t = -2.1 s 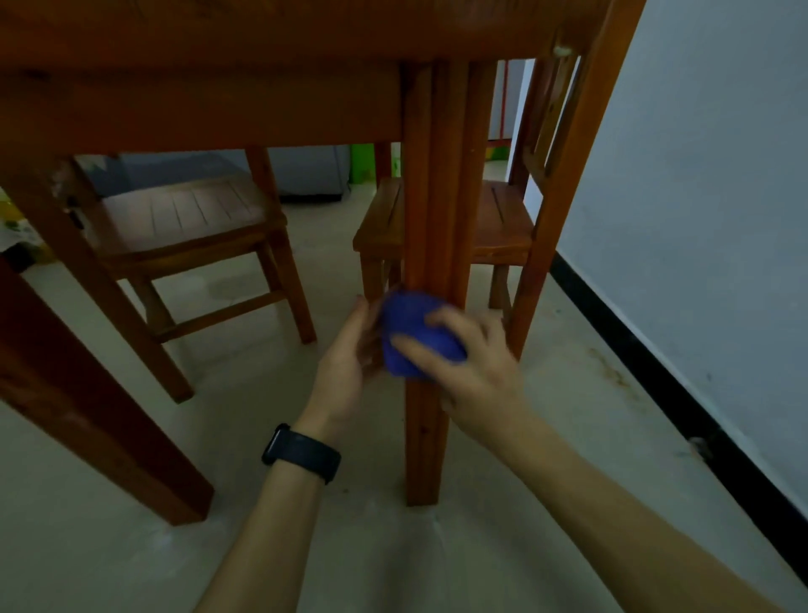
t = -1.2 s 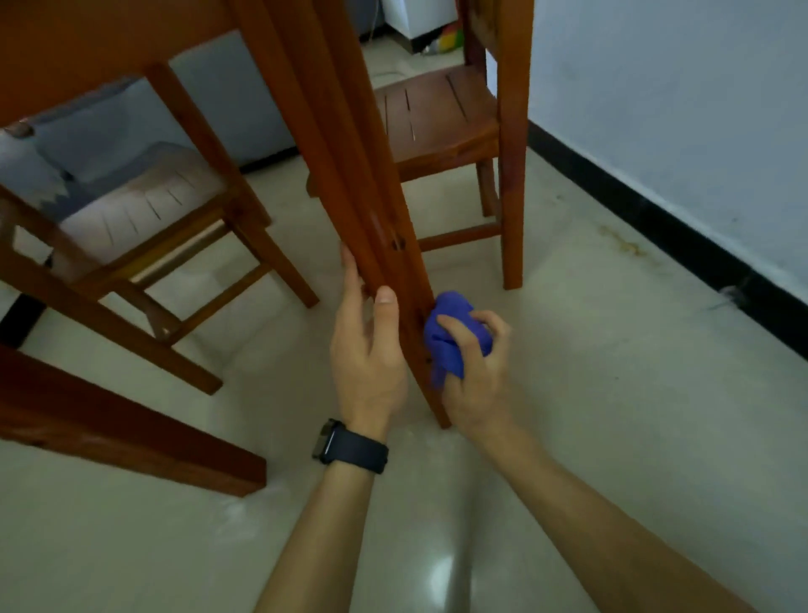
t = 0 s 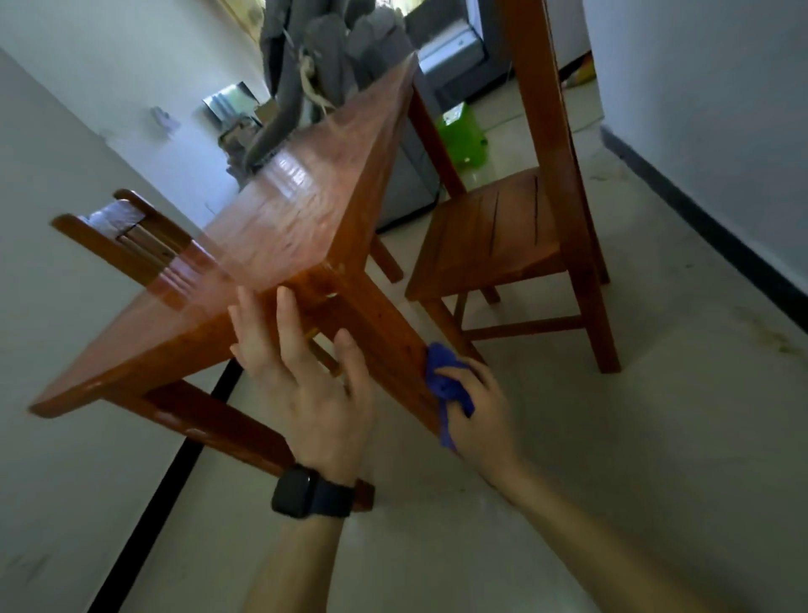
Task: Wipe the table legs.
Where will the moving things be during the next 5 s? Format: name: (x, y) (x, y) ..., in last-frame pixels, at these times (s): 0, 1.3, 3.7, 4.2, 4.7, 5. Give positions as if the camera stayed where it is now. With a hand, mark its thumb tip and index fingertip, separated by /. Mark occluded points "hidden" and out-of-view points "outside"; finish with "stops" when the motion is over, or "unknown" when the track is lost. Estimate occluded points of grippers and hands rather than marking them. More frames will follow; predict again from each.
blue cleaning cloth: (447, 387) (407, 327) hidden (492, 456) (510, 462) (533, 495)
right hand: (448, 401)/(435, 373) (408, 346)/(400, 309) unknown

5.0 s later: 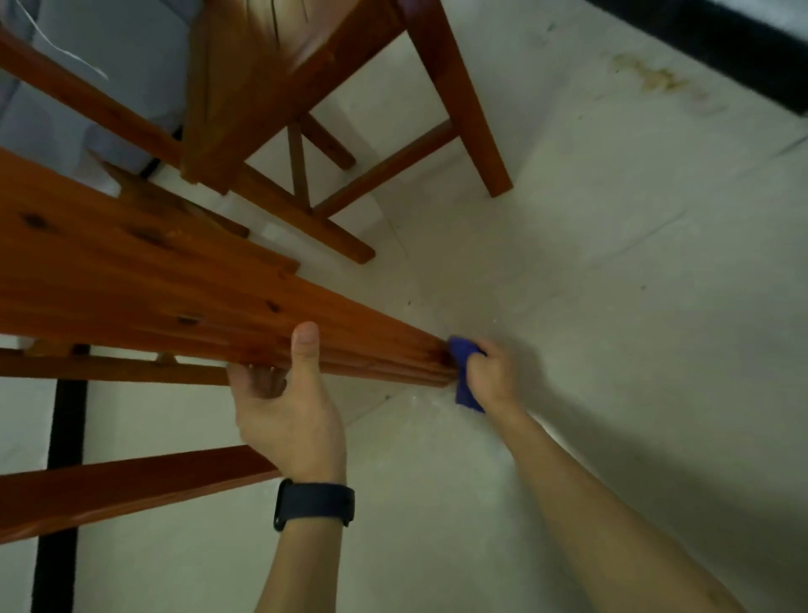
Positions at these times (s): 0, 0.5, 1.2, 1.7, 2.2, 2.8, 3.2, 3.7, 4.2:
blue cleaning cloth: (465, 369) (469, 380) (421, 377) (415, 402) (451, 404) (322, 367) (200, 363) (294, 417) (302, 372)
left hand: (304, 325)/(249, 318) (308, 332)/(267, 322) (277, 350)/(264, 332) (291, 359)/(271, 326) (292, 367)/(273, 333) (278, 404)/(260, 346) (252, 386)/(259, 357) (262, 400)/(251, 375) (295, 378)/(274, 348)
right hand: (450, 342)/(450, 346) (465, 368)/(462, 351) (423, 400)/(420, 371) (414, 414)/(411, 401) (445, 403)/(441, 390) (335, 387)/(308, 362) (235, 385)/(154, 354) (317, 449)/(286, 423) (189, 344)/(146, 278)

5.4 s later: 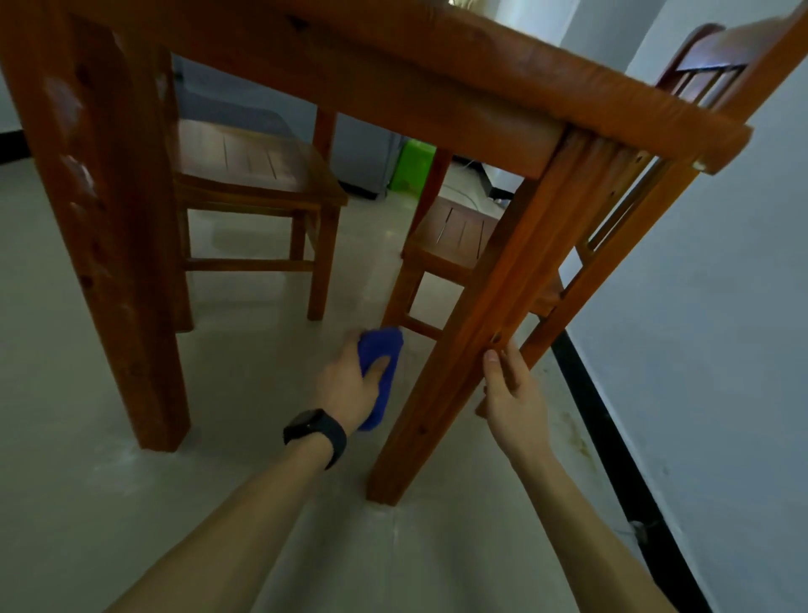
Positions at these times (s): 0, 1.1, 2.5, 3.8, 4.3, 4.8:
blue cleaning cloth: (379, 369) (414, 383) (361, 502) (268, 483) (139, 122) (159, 304)
left hand: (385, 353)/(367, 331) (412, 380)/(413, 365) (370, 481)/(363, 473) (166, 488)/(191, 463) outside (33, 86)/(20, 50)
right hand: (491, 346)/(505, 320) (473, 379)/(493, 353) (410, 481)/(414, 471) (270, 492)/(268, 450) (140, 112)/(165, 67) (160, 285)/(155, 275)

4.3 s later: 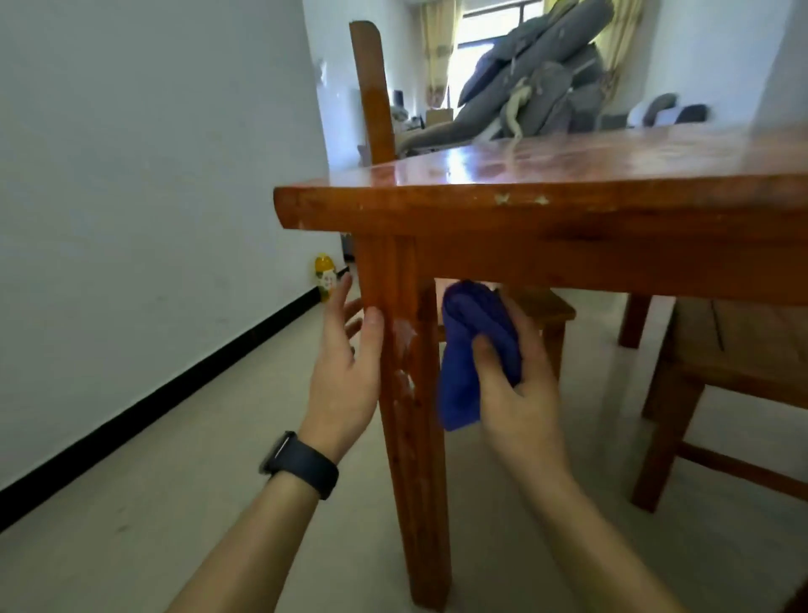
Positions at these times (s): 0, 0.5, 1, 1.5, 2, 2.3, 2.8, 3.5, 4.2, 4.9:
blue cleaning cloth: (475, 348) (458, 485) (449, 444) (447, 479) (453, 549) (462, 611) (461, 559) (480, 456) (407, 311) (409, 457)
left hand: (379, 306)/(352, 269) (386, 328)/(368, 297) (381, 367)/(380, 349) (388, 435)/(383, 414) (381, 489)/(383, 466) (381, 495)/(383, 473) (375, 483)/(389, 469) (354, 464)/(392, 447) (339, 413)/(373, 387) (320, 420)/(372, 397)
right hand: (473, 337)/(494, 295) (453, 461)/(450, 453) (445, 441)/(452, 415) (442, 486)/(454, 446) (455, 561)/(474, 520) outside/(482, 587) (461, 535)/(445, 517) (477, 475)/(471, 420) (418, 355)/(395, 281) (414, 481)/(379, 435)

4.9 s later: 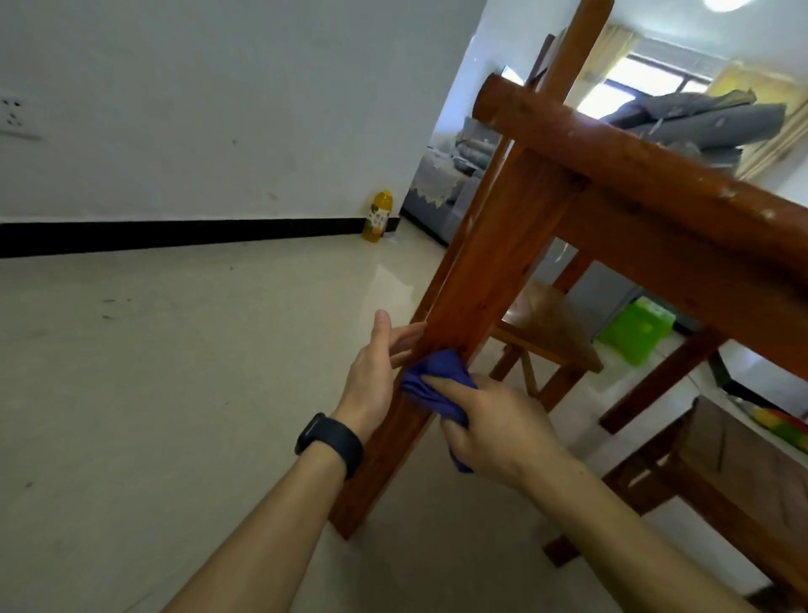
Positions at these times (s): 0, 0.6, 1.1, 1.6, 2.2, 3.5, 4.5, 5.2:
blue cleaning cloth: (441, 389) (405, 440) (419, 356) (392, 390) (410, 393) (365, 498) (357, 516) (385, 378)
left hand: (381, 314)/(428, 324) (417, 411)/(418, 417) (408, 374)/(412, 327) (387, 396)/(378, 362) (414, 387)/(396, 365) (361, 523)/(361, 478) (344, 515)/(331, 494) (397, 372)/(387, 342)
right hand: (434, 411)/(423, 357) (402, 438)/(403, 401) (464, 377)/(484, 338) (442, 420)/(459, 377) (420, 436)/(448, 384) (420, 456)/(436, 422) (404, 443)/(438, 410) (416, 437)/(442, 403)

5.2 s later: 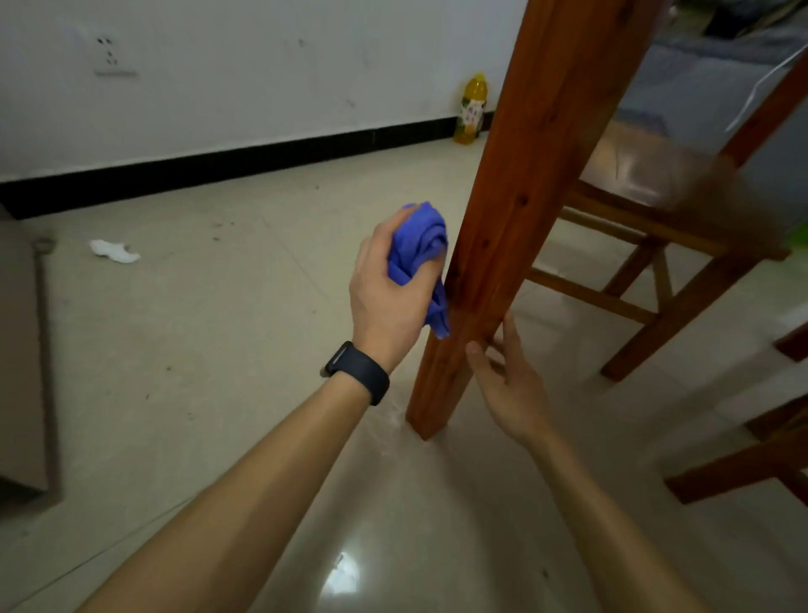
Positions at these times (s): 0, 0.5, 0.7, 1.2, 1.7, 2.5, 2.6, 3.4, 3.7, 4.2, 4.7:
blue cleaning cloth: (420, 257) (445, 267) (448, 265) (437, 273) (425, 322) (466, 414) (482, 360) (454, 418) (423, 470) (442, 454) (487, 367)
left hand: (436, 249)/(418, 208) (460, 260)/(449, 246) (463, 254)/(448, 239) (453, 265)/(441, 251) (439, 327)/(432, 313) (405, 359)/(409, 354) (405, 343)/(419, 344) (411, 342)/(426, 351) (405, 358)/(415, 359) (425, 387)/(428, 385) (470, 207)/(465, 182)
right hand: (472, 333)/(512, 298) (503, 287)/(514, 261) (516, 282)/(518, 261) (514, 279)/(518, 263) (517, 274)/(518, 262) (464, 421)/(487, 370) (472, 380)/(486, 326) (439, 435)/(467, 396) (434, 467)/(433, 439) (451, 445)/(451, 408) (490, 356)/(502, 321)

